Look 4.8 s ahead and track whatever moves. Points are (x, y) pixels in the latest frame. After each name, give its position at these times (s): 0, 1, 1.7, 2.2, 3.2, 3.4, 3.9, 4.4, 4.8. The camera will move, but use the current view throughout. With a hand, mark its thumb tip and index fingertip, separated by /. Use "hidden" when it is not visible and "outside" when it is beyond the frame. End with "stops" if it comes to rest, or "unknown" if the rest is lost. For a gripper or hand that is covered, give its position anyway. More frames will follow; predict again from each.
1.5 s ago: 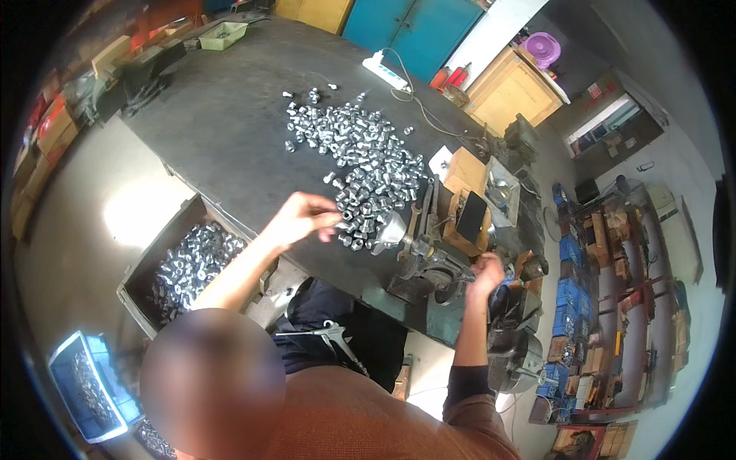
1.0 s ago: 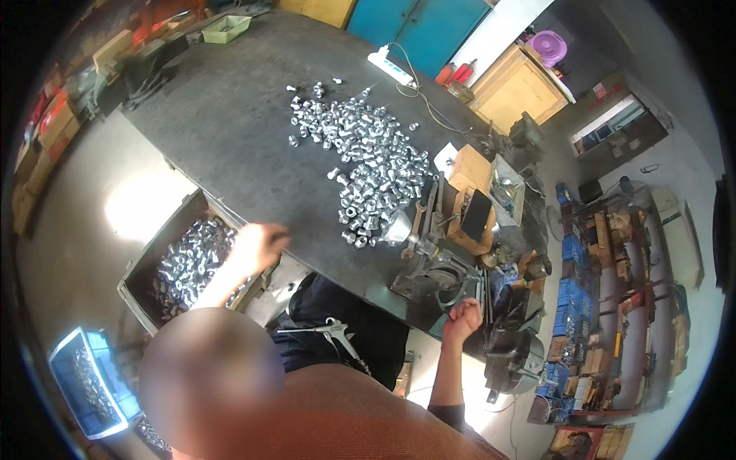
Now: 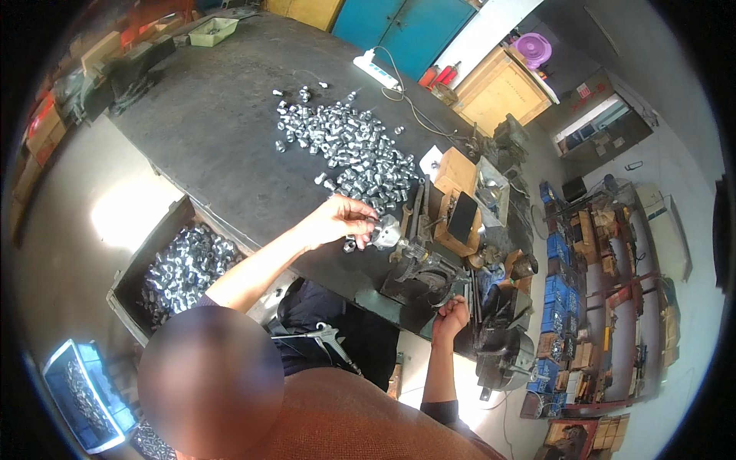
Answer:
hand crank of tapping machine: (454, 304) (467, 308) (478, 303) (462, 279) (467, 310) (464, 285) (463, 311) (458, 294) (454, 307)
left hand: (372, 229)/(379, 222) (374, 222)/(380, 226) (370, 231)/(381, 224) (375, 229)/(382, 222) (370, 218)/(369, 224) (376, 214)/(372, 221) (211, 261)/(206, 252) (358, 248)/(353, 238) (340, 264)/(342, 255)
right hand: (457, 301)/(455, 299) (469, 308)/(467, 308) (485, 301)/(482, 302) (464, 268)/(460, 266) (471, 307)/(466, 307) (467, 273)/(461, 271) (466, 307)/(460, 307) (458, 288)/(456, 286) (459, 303)/(455, 303)

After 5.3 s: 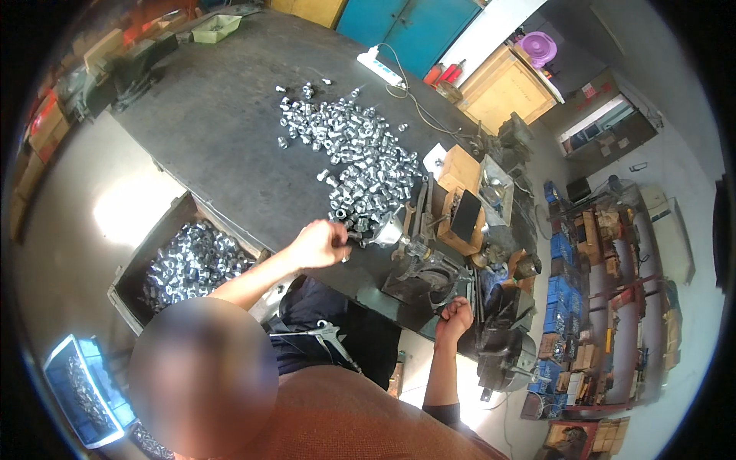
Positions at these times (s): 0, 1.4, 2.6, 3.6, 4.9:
hand crank of tapping machine: (457, 307) (460, 295) (487, 283) (457, 303) (462, 289)
small silver metal fitting: (348, 239) (373, 222) hidden hidden hidden
small silver metal fitting: hidden hidden hidden (341, 210) (376, 223)
left hand: (347, 251)/(341, 245) (373, 233)/(382, 220) (241, 251)/(242, 241) (342, 219)/(345, 214) (374, 231)/(382, 220)
right hand: (461, 303)/(458, 300) (460, 289)/(455, 283) (501, 277)/(497, 272) (462, 298)/(458, 296) (463, 274)/(457, 269)

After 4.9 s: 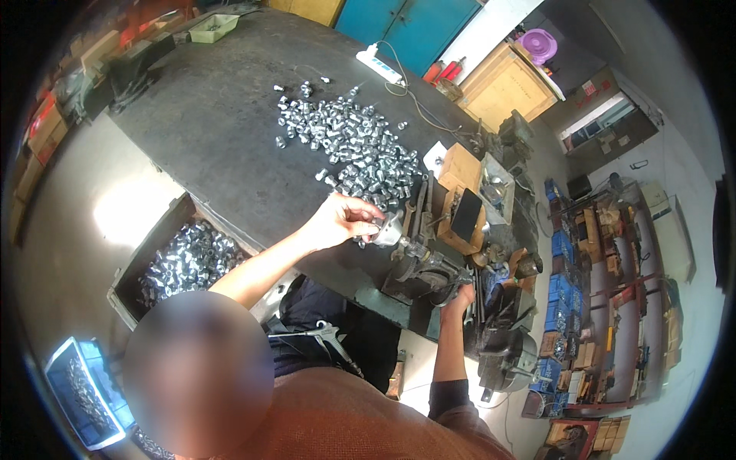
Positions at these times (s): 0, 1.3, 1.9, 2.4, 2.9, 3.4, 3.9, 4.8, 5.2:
hand crank of tapping machine: (463, 289) (471, 315) (459, 302) (457, 303) (456, 306) (470, 308) (491, 285) (465, 292) (487, 308)
small silver metal fitting: hidden hidden (336, 218) (334, 221) (375, 221) (375, 222) (375, 222) (378, 222) (371, 222)
left hand: (374, 231)/(382, 220) (222, 256)/(221, 245) (334, 226)/(335, 213) (335, 228)/(327, 224) (376, 219)/(377, 217) (375, 220)/(377, 217) (367, 228)/(380, 217) (379, 225)/(383, 217) (369, 219)/(371, 215)
right hand: (464, 274)/(458, 268) (471, 308)/(468, 309) (460, 296)/(457, 294) (462, 295)/(459, 294) (464, 298)/(460, 297) (477, 306)/(474, 306) (503, 276)/(498, 276) (464, 280)/(459, 280) (500, 301)/(491, 300)

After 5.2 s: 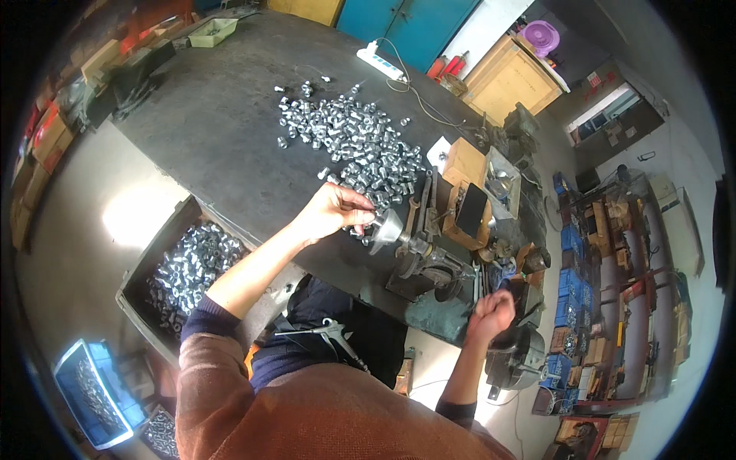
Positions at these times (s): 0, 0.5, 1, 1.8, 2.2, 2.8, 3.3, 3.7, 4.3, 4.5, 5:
silver air blow gun: (333, 330) (333, 330) (333, 330) (333, 330) (333, 330) (333, 330) (335, 331) (332, 332) (378, 335) (384, 352) (377, 358)
hand crank of tapping machine: (490, 304) (493, 272) (468, 293) (464, 299) (462, 303) (455, 299) stops
small silver metal fitting: hidden hidden (350, 219) (365, 210) (377, 217) (358, 233) (322, 278) (302, 295) (303, 295) (311, 306) (316, 310)
left hand: (371, 216)/(373, 211) (244, 243)/(244, 242) (345, 226)/(348, 220) (364, 217)/(367, 208) (379, 214)/(381, 218) (353, 229)/(358, 225) (318, 277)/(321, 270) (298, 295)/(302, 289) (299, 297)/(303, 291) (310, 303)/(311, 303) (316, 309)/(317, 305)
right hand: (506, 297)/(497, 296) (505, 260)/(499, 256) (470, 283)/(466, 281) (469, 292)/(466, 288) (470, 297)/(466, 296) (464, 303)/(469, 292) (347, 347)/(346, 337) (340, 352)/(344, 339) (382, 371)/(372, 351) (380, 377)/(373, 372) (372, 376)/(376, 377)

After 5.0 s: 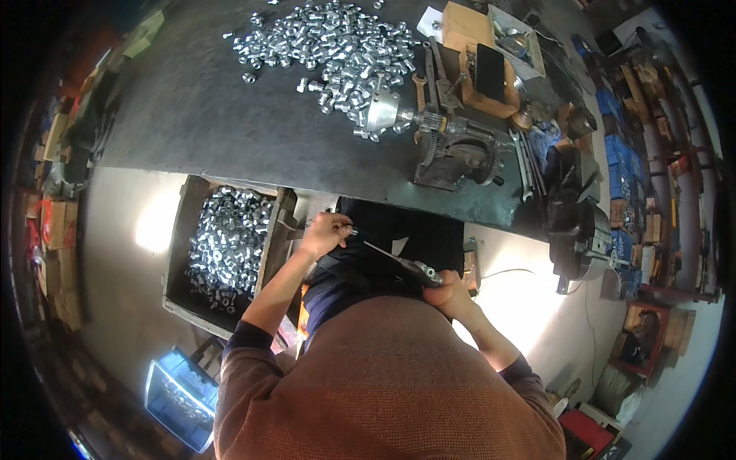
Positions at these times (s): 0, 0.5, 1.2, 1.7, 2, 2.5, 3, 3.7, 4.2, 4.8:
silver air blow gun: (421, 271) (422, 265) (430, 267) (390, 260) (376, 248) stops
hand crank of tapping machine: (497, 181) (497, 181) (497, 181) (497, 181) (497, 181) (508, 178) (505, 183) (510, 177) (517, 192) (515, 153)
small silver metal fitting: (351, 231) (352, 233) (348, 241) (327, 174) (330, 147) (352, 107) (367, 108) stops
left hand: (350, 229)/(351, 225) (350, 233)/(354, 228) (344, 239)/(349, 236) (320, 173)/(325, 163) (324, 157)/(327, 137) (347, 101)/(354, 102) (364, 104)/(368, 106) (366, 96)/(373, 108) (369, 111)/(375, 101) (372, 105)/(373, 107)
right hand: (426, 289)/(432, 288) (430, 289)/(432, 286) (437, 289)/(442, 283) (404, 280)/(397, 268) (431, 264)/(418, 246) (517, 170)/(510, 162) (513, 173)/(512, 166) (514, 163)/(510, 161) (525, 183)/(522, 180) (515, 139)/(509, 133)

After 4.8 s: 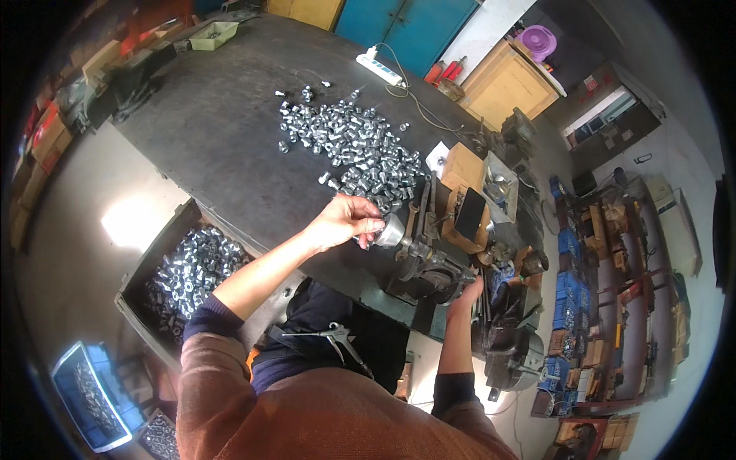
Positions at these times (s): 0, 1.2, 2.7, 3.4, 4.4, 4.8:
hand crank of tapping machine: (473, 284) (471, 286) (460, 306) (459, 307) (466, 293) (484, 267)
small silver metal fitting: hidden hidden (359, 238) (379, 225) stops
left hand: (381, 222)/(380, 223) (376, 210)/(375, 213) (354, 251)/(352, 238) (380, 221)/(382, 224) (379, 226)/(381, 224) (377, 218)/(379, 218)
right hand: (475, 272)/(472, 266) (470, 271)/(467, 267) (467, 298)/(463, 297) (470, 300)/(465, 298) (467, 282)/(461, 275) (492, 253)/(488, 250)

